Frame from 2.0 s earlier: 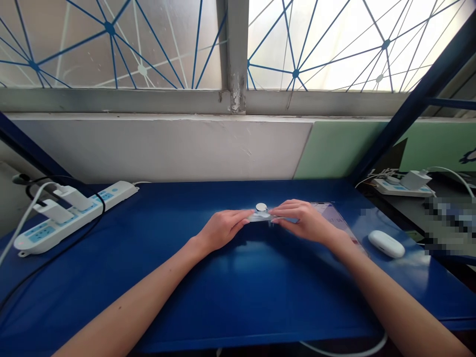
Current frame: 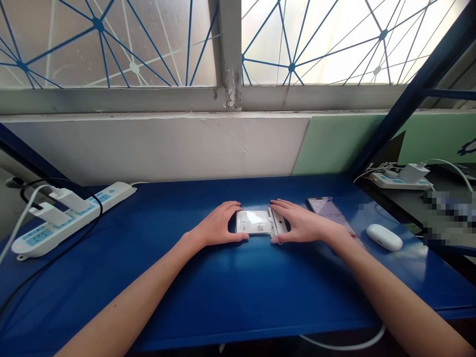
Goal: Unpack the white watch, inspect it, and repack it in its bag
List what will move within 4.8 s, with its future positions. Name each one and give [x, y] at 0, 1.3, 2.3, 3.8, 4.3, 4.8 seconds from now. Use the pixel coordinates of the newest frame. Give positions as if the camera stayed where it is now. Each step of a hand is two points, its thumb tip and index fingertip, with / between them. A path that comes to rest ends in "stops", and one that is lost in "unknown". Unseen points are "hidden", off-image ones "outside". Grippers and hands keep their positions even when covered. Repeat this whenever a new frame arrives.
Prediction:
right hand: [275, 244]/[270, 205] [271, 219]/[265, 215] [271, 218]/[263, 222] [278, 217]/[276, 221] [272, 227]/[266, 217] [267, 224]/[262, 219]

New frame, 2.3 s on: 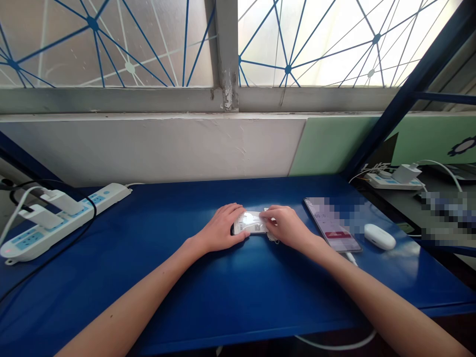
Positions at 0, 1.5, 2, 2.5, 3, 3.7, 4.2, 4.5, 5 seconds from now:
right hand: [268, 220]/[260, 224] [275, 219]/[272, 222] [269, 229]/[263, 218] [264, 225]/[259, 220] [263, 231]/[260, 225] [264, 224]/[261, 219] [277, 223]/[273, 218] [273, 226]/[266, 214] [269, 227]/[263, 219]

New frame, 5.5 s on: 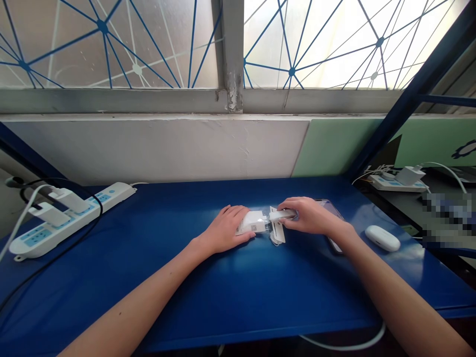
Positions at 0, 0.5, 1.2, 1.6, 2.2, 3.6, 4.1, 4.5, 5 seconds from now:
white wristwatch: [286, 214] [276, 212] [287, 202] [284, 202] [304, 193] [266, 210] stops
left hand: [255, 235]/[253, 215] [255, 234]/[253, 214] [255, 235]/[253, 213] [255, 235]/[253, 214] [259, 237]/[256, 215] [272, 221]/[280, 229] [272, 221]/[284, 233] [270, 223]/[284, 235] [270, 224]/[284, 235]
right hand: [282, 220]/[278, 214] [271, 220]/[268, 212] [281, 192]/[278, 200] [284, 186]/[274, 191] [306, 176]/[297, 173] [272, 186]/[255, 185] [268, 192]/[255, 190] [272, 189]/[253, 190] [278, 184]/[252, 194]

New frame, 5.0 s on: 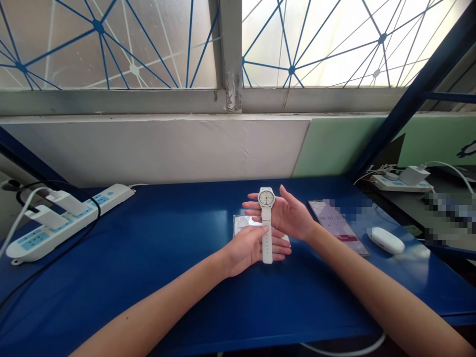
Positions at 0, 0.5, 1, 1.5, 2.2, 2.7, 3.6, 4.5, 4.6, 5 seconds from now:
right hand: [279, 186]/[252, 196] [278, 187]/[251, 198] [280, 184]/[252, 198] [268, 196]/[254, 194] [271, 192]/[256, 190] [285, 182]/[254, 191] [278, 188]/[261, 188] [267, 203]/[257, 193] stops

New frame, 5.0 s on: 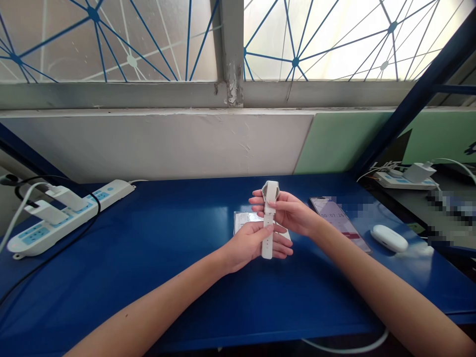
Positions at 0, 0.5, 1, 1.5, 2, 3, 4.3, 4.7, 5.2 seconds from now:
white wristwatch: [270, 202] [269, 202] [270, 204] [270, 204] [270, 203] [269, 198] [273, 193] [269, 198] [267, 206]
left hand: [277, 225]/[287, 233] [278, 228]/[287, 234] [279, 229]/[289, 234] [281, 230]/[290, 235] [279, 229]/[289, 233] [270, 222]/[287, 227] [258, 201]/[277, 208] [274, 220]/[276, 217] [279, 222]/[285, 229]
right hand: [268, 203]/[257, 192] [268, 199]/[257, 193] [268, 195]/[256, 193] [270, 193]/[256, 192] [282, 181]/[256, 191] [279, 183]/[260, 184] [277, 187]/[272, 182] [271, 193]/[264, 188] [284, 181]/[260, 187]

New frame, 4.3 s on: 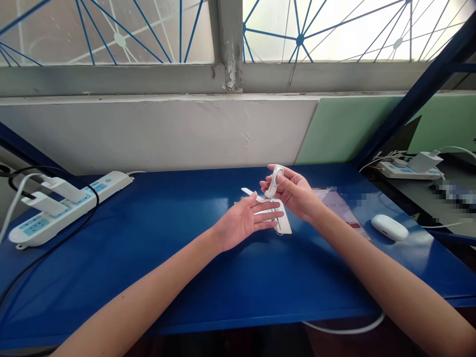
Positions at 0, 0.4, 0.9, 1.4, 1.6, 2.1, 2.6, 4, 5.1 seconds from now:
white wristwatch: [274, 182] [269, 188] [267, 195] [267, 198] [269, 200] [269, 198] [250, 186] [280, 203] [277, 207]
left hand: [258, 191]/[277, 197] [274, 209]/[276, 207] [279, 211]/[285, 219] [277, 214]/[286, 224] [280, 217]/[288, 228] [278, 214]/[286, 224] [250, 199]/[251, 203] [264, 221]/[256, 202] [266, 222]/[260, 200]
right hand: [278, 176]/[272, 171] [272, 183]/[264, 178] [284, 170]/[260, 176] [295, 163]/[259, 178] [291, 166]/[257, 180] [291, 166]/[258, 178] [276, 176]/[264, 178] [292, 200]/[285, 201] [283, 213]/[275, 208]

